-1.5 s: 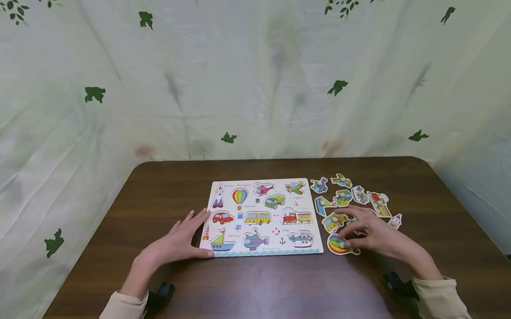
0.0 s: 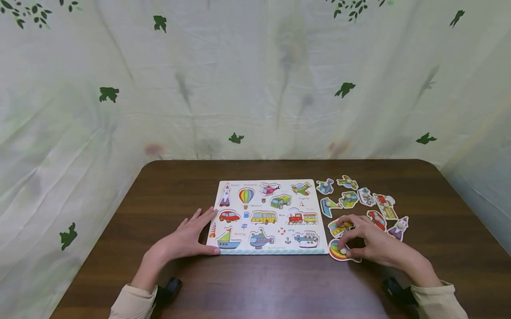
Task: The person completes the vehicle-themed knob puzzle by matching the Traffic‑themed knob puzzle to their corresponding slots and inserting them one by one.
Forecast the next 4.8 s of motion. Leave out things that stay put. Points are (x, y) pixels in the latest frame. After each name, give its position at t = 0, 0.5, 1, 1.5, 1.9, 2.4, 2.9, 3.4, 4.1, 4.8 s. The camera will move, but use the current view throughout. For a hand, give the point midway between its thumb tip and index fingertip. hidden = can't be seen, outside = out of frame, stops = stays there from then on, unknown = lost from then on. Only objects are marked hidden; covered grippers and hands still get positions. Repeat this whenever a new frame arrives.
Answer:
rainbow hot-air balloon puzzle piece: (340, 250) (342, 242) (338, 235) (329, 222) (311, 215) (291, 204) (275, 198) (261, 190) (246, 192) (243, 196)
right hand: (334, 253) (335, 244) (333, 236) (323, 224) (304, 218) (285, 207) (268, 201) (255, 192) (241, 194) (236, 197)

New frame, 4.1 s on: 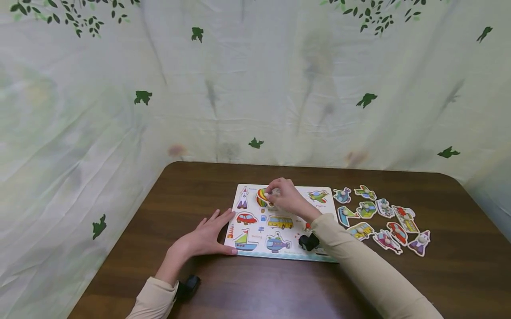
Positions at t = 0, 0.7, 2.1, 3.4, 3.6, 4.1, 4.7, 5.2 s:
right hand: (259, 196) (254, 200) (255, 201) (275, 194) (281, 195) (303, 204) (328, 206) (338, 212)

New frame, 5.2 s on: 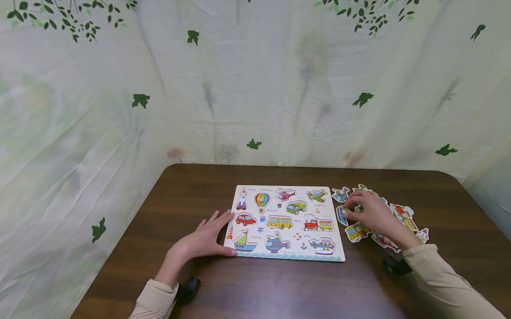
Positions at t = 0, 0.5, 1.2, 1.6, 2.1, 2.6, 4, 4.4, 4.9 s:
sailboat puzzle piece: (344, 215) (344, 214) (346, 212) (345, 209) (332, 208) (317, 208) (268, 226) (255, 235) (245, 242)
right hand: (336, 211) (336, 213) (336, 212) (336, 209) (324, 208) (309, 209) (259, 227) (247, 236) (237, 242)

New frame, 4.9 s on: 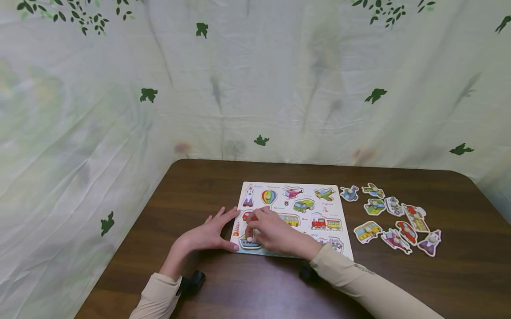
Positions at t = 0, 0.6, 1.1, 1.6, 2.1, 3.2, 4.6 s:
right hand: (243, 239) (242, 240) (252, 233) (269, 227) (293, 223) (359, 223) (400, 232)

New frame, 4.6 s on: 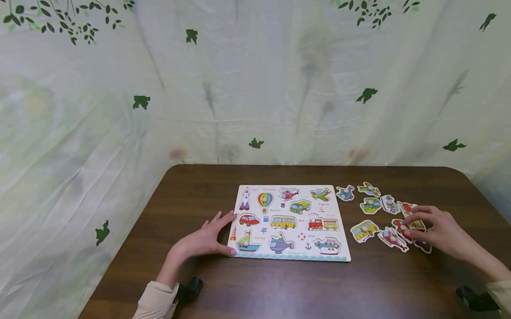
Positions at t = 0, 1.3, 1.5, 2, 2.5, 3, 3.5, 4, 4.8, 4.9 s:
red car puzzle piece: (403, 229) (398, 223) (391, 220) (373, 216) (351, 212) (331, 209) (315, 208) (297, 208) (274, 211) (272, 211)
right hand: (396, 230) (392, 224) (385, 223) (365, 217) (344, 213) (323, 211) (306, 210) (286, 210) (265, 213) (263, 213)

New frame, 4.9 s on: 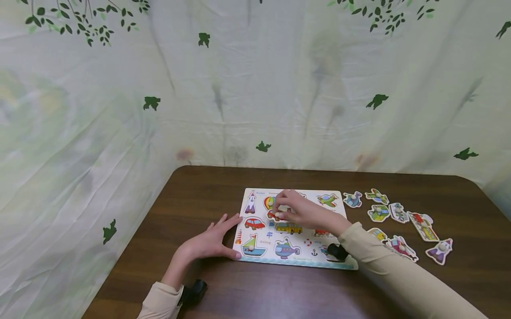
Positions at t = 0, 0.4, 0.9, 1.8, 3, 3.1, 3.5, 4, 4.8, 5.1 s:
red car puzzle piece: (279, 214) (268, 219) (257, 222) stops
right hand: (269, 216) (259, 219) (250, 220) (244, 223) (265, 215) (270, 214) (293, 208) (323, 215) (361, 234) (363, 237)

